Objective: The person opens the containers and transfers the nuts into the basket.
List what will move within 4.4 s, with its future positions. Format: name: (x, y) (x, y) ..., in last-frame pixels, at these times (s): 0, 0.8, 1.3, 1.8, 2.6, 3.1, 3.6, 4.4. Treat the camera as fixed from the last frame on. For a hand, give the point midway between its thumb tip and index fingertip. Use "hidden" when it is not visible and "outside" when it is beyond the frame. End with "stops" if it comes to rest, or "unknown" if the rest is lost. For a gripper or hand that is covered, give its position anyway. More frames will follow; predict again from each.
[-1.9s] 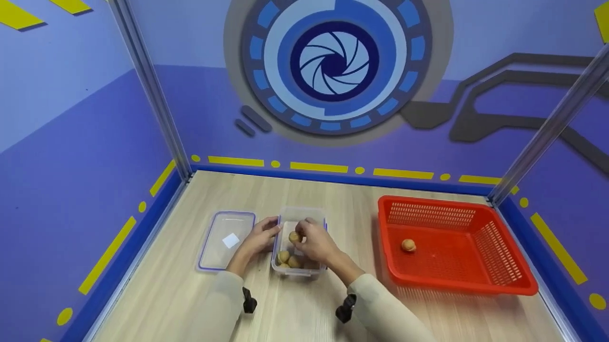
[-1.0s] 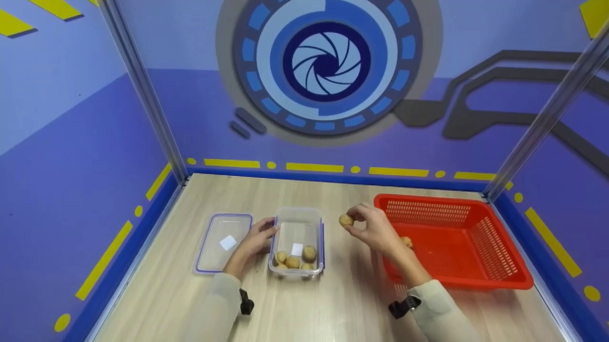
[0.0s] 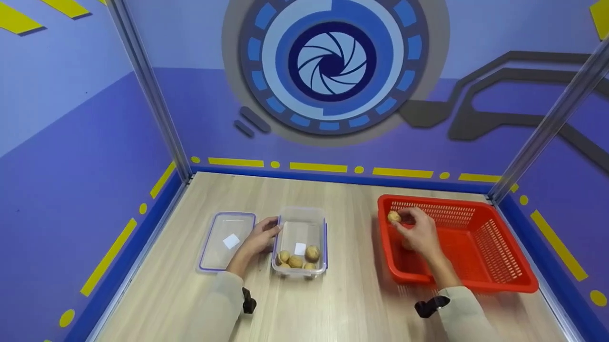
walnut: (394, 218) (395, 219) (394, 219) (394, 232) (434, 232) stops
right hand: (397, 221) (399, 223) (398, 223) (399, 222) (365, 221) (322, 232) (292, 243) (286, 257)

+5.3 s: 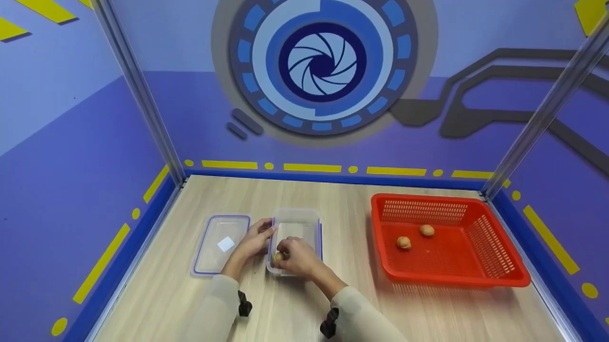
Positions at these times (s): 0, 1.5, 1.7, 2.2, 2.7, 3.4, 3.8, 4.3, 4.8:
walnut: (278, 256) (279, 256) (279, 255) (279, 253) (279, 252) (292, 240) (317, 227) (358, 214) (381, 206)
right hand: (280, 260) (284, 258) (284, 257) (284, 256) (284, 255) (297, 242) (321, 230) (362, 217) (385, 209)

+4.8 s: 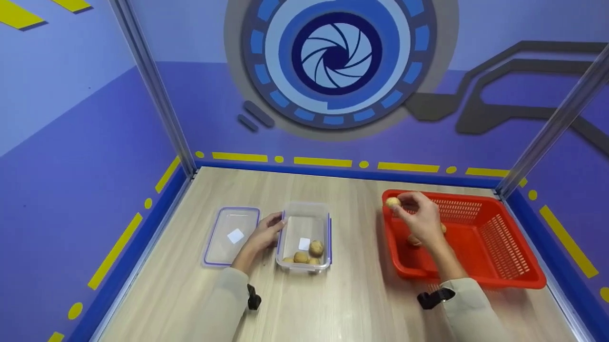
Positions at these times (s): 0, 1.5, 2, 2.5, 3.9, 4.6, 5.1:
walnut: (393, 202) (401, 211) (400, 212) hidden (425, 226) stops
right hand: (397, 206) (406, 212) (406, 212) (406, 212) (305, 236) (298, 251) (297, 256)

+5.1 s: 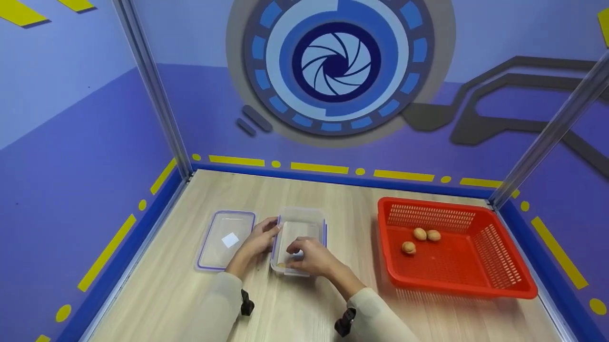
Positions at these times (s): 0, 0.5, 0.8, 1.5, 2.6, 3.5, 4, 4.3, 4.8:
walnut: (294, 263) (292, 262) (290, 262) (292, 262) (298, 248) (354, 224) (377, 213) (390, 209) (398, 210)
right hand: (291, 261) (293, 263) (294, 262) (293, 262) (300, 248) (354, 227) (379, 216) (393, 213) (402, 212)

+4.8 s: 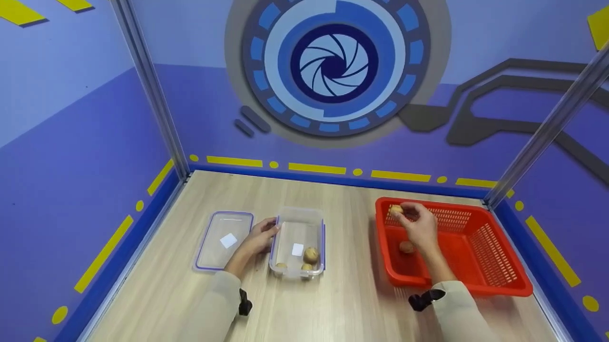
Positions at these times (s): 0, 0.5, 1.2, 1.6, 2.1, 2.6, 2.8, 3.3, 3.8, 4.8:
walnut: (396, 210) (394, 213) (389, 227) (397, 230) (408, 234) stops
right hand: (400, 212) (398, 213) (399, 215) (395, 213) (358, 218) (315, 239) (311, 242) (308, 248) (309, 250) (312, 252)

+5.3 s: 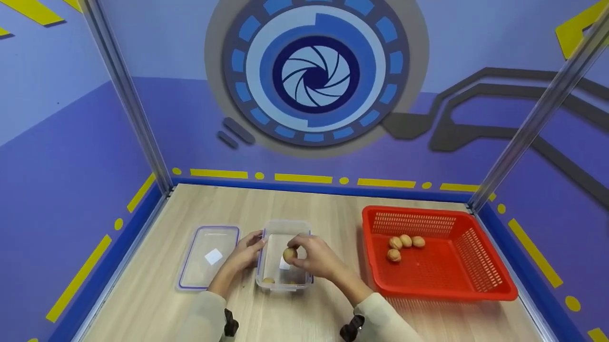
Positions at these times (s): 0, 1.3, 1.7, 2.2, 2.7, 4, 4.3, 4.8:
large walnut: (290, 255) (356, 219) (374, 215) (387, 219) (388, 224) (387, 226) (386, 227) (383, 247)
right hand: (292, 257) (359, 221) (378, 218) (391, 219) (392, 224) (391, 227) stops

